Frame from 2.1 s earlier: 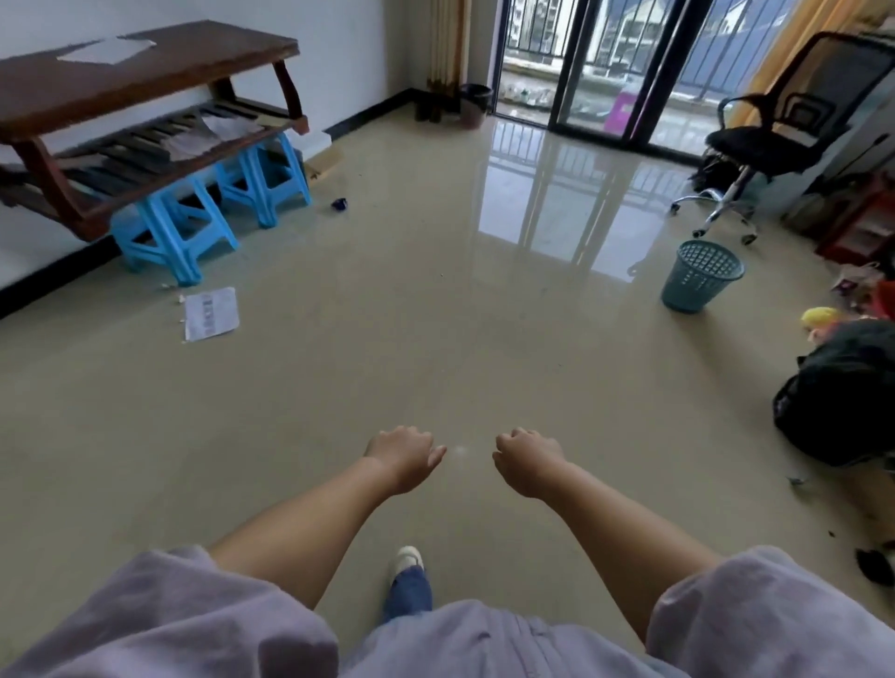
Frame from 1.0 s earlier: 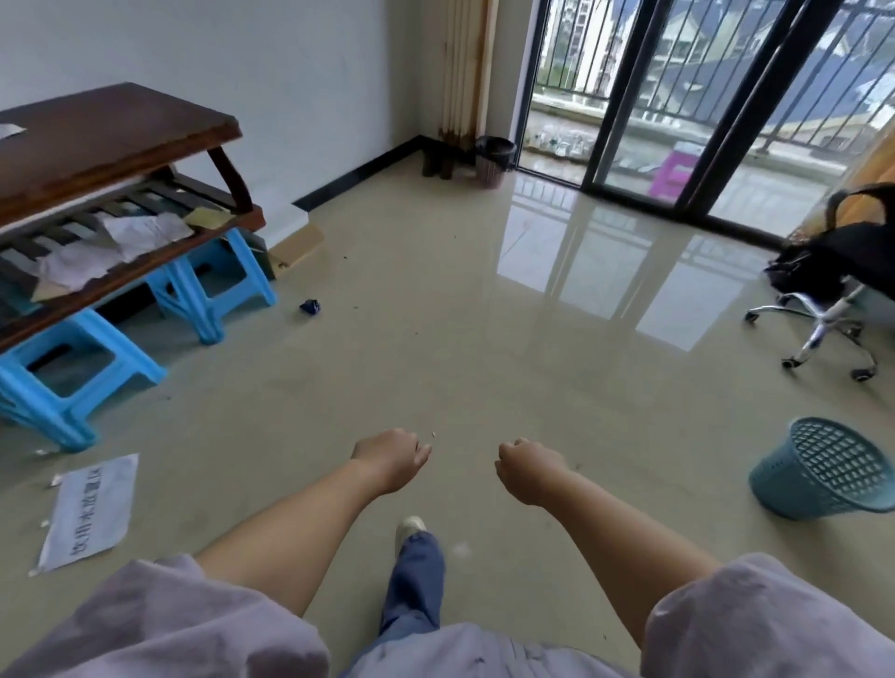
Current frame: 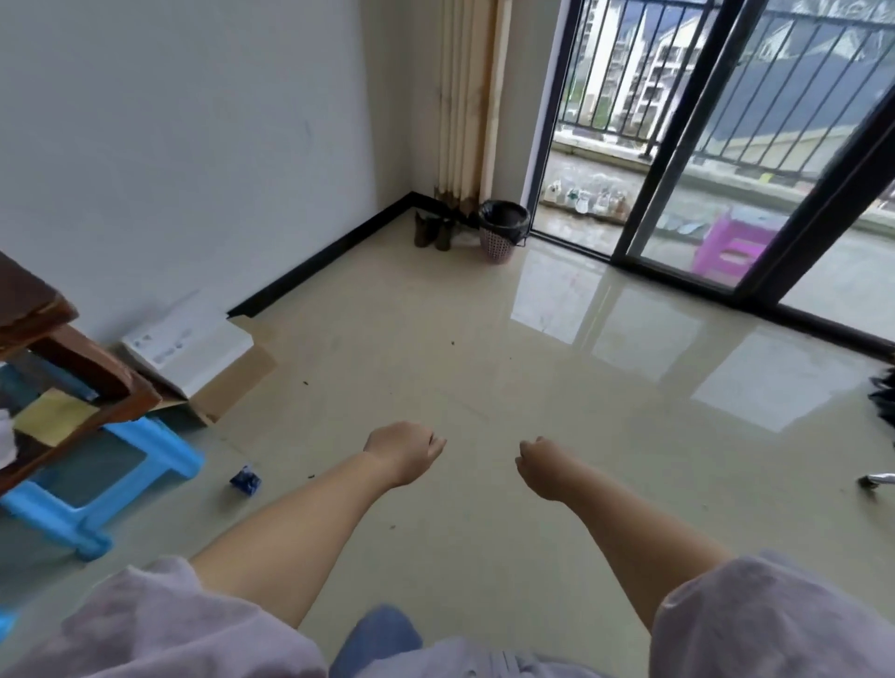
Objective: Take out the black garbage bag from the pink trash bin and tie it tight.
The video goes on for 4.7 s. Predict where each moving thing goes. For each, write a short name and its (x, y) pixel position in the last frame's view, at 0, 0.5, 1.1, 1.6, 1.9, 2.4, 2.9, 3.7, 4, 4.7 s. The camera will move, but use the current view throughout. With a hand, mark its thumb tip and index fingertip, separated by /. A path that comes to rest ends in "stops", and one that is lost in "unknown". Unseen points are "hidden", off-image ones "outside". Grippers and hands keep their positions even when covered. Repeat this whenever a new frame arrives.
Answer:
left hand: (442, 433)/(420, 455) (437, 255)/(424, 266) (489, 182)/(479, 190) (484, 151)/(476, 162) (487, 149)/(479, 153) (488, 199)/(486, 204) (477, 209)/(477, 220) (478, 214)/(479, 219) (478, 206)/(479, 207) (497, 211)/(503, 211)
right hand: (523, 455)/(528, 461) (491, 275)/(493, 286) (529, 196)/(534, 207) (518, 164)/(522, 175) (514, 160)/(518, 170) (515, 206)/(516, 214) (518, 222)/(519, 231) (517, 232)/(517, 231) (525, 216)/(524, 216) (493, 215)/(498, 213)

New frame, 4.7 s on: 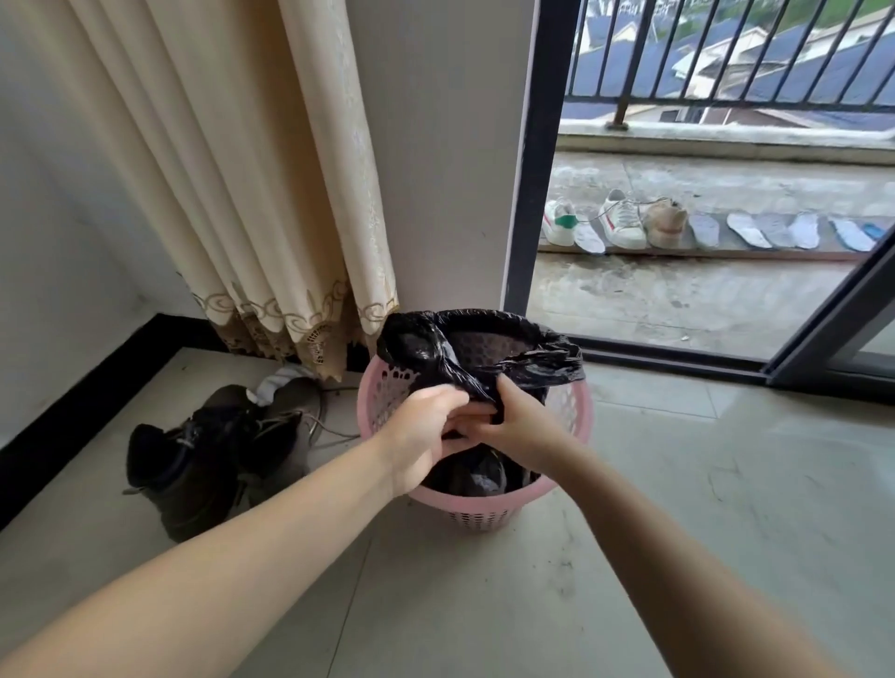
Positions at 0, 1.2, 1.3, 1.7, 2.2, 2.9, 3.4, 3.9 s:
black garbage bag: (478, 384) (485, 465) (483, 462) (479, 472) (483, 497) (532, 305) (635, 444) (568, 525)
pink perforated trash bin: (473, 436) (469, 480) (471, 480) (470, 473) (470, 465) (410, 372) (429, 375) (410, 390)
left hand: (464, 401)/(492, 394) (460, 437)/(505, 410) (429, 409)/(450, 391) (440, 403)/(465, 387) (410, 376)/(418, 357) (390, 414)/(387, 405) (410, 415)/(396, 412) (413, 405)/(403, 437)
right hand: (454, 423)/(469, 398) (500, 421)/(500, 426) (512, 424)/(516, 430) (508, 436)/(506, 431) (505, 427)/(491, 432) (635, 240)/(629, 226) (666, 316)/(647, 297) (594, 450)/(590, 448)

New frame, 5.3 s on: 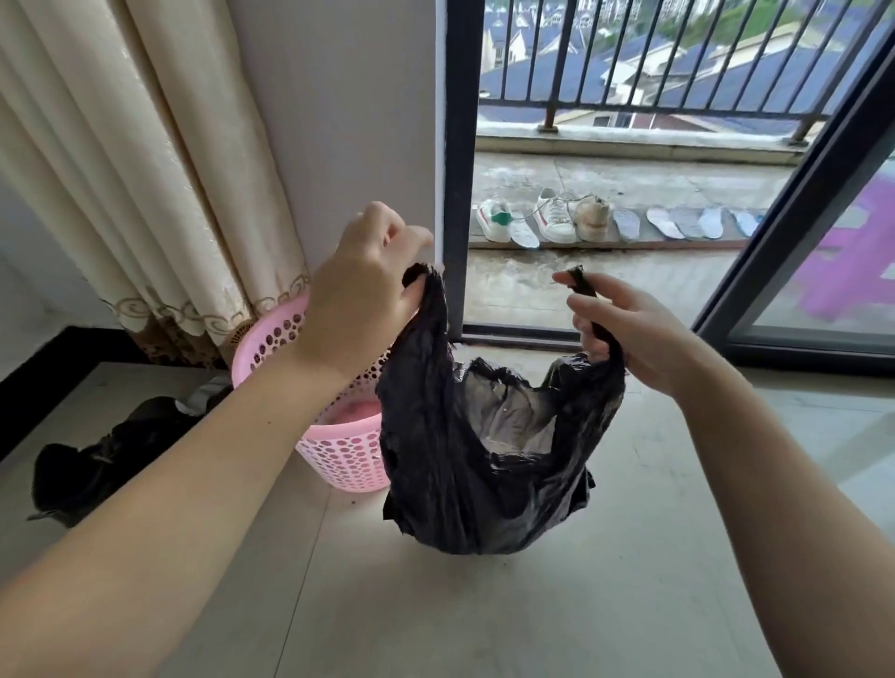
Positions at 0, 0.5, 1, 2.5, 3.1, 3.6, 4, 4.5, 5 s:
black garbage bag: (489, 454) (491, 485) (488, 493) (469, 532) (474, 551) (482, 553) (489, 550) (588, 443) hidden
left hand: (419, 266)/(421, 241) (486, 333)/(525, 338) (501, 414)/(516, 404) (335, 515)/(310, 522) (436, 446)/(440, 451) (513, 433)/(501, 463) (502, 446)/(479, 463) (581, 336)/(544, 341) unknown
right hand: (564, 300)/(547, 280) (476, 388)/(480, 402) (514, 332)/(476, 364) (632, 493)/(620, 499) (573, 404)/(572, 413) (488, 442)/(508, 457) (506, 443)/(527, 456) (596, 333)/(604, 349) unknown

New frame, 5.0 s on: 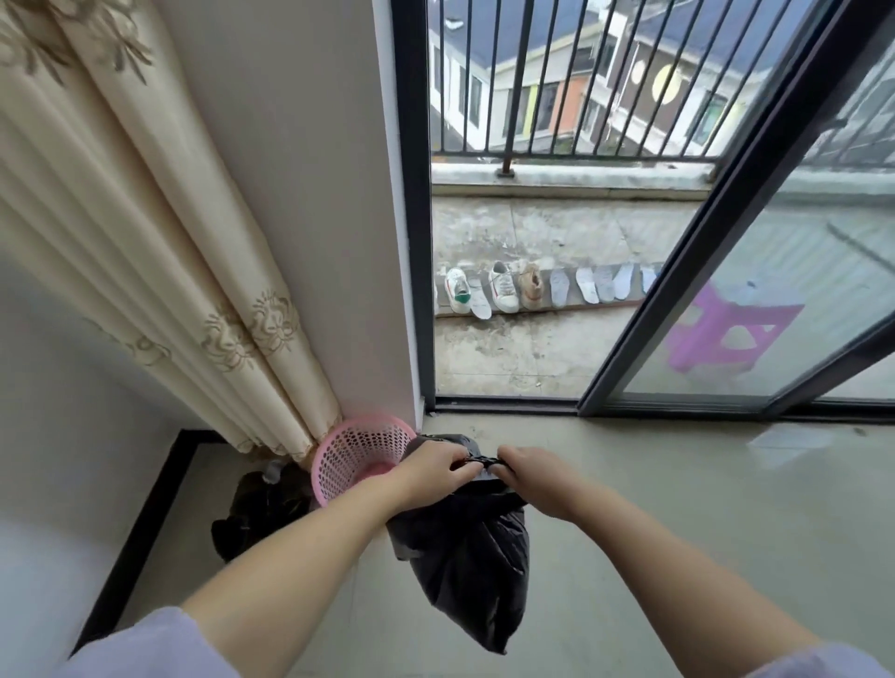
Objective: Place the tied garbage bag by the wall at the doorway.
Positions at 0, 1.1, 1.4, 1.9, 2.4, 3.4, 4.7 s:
black garbage bag: (468, 548) (604, 637) outside hidden hidden hidden hidden
left hand: (480, 463)/(455, 479) (669, 604)/(644, 578) outside unknown
right hand: (489, 462)/(507, 470) (710, 666)/(715, 671) outside unknown

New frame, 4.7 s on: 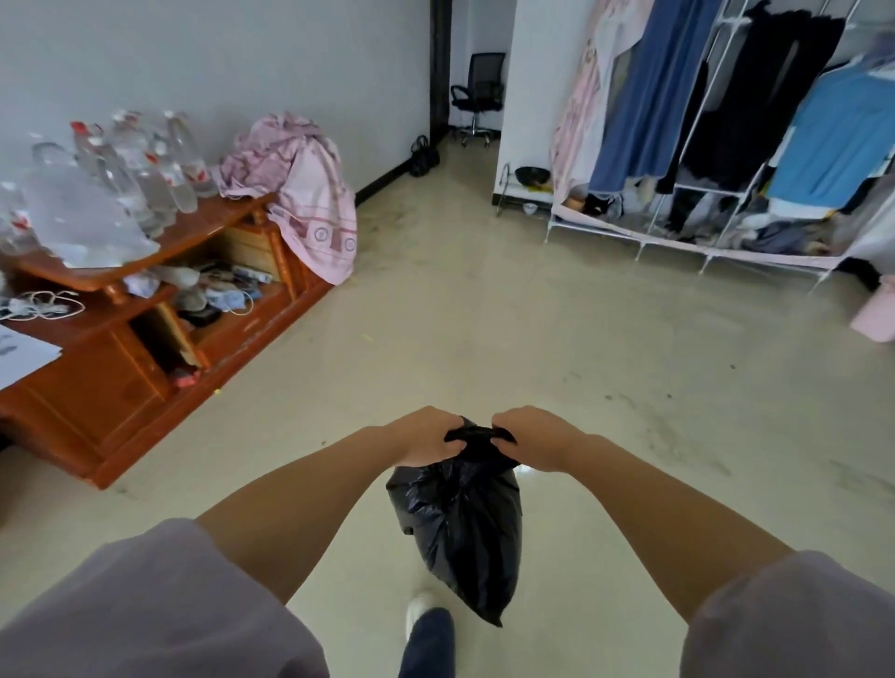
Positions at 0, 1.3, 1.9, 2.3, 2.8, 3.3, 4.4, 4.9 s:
black garbage bag: (461, 520) (442, 190) (446, 146) (446, 127) (436, 108) (437, 100) (419, 100) (406, 130)
left hand: (464, 439)/(453, 446) (442, 165)/(438, 169) (446, 126)/(442, 131) (444, 111)/(442, 115) (436, 96)/(434, 99) (434, 90)/(433, 94) (413, 98)/(412, 102) (391, 115)/(389, 118)
right hand: (493, 434)/(505, 438) (456, 164)/(461, 165) (456, 126)/(459, 129) (453, 111)/(456, 115) (443, 96)/(445, 98) (439, 88)/(442, 91) (415, 94)/(419, 96) (405, 125)/(407, 128)

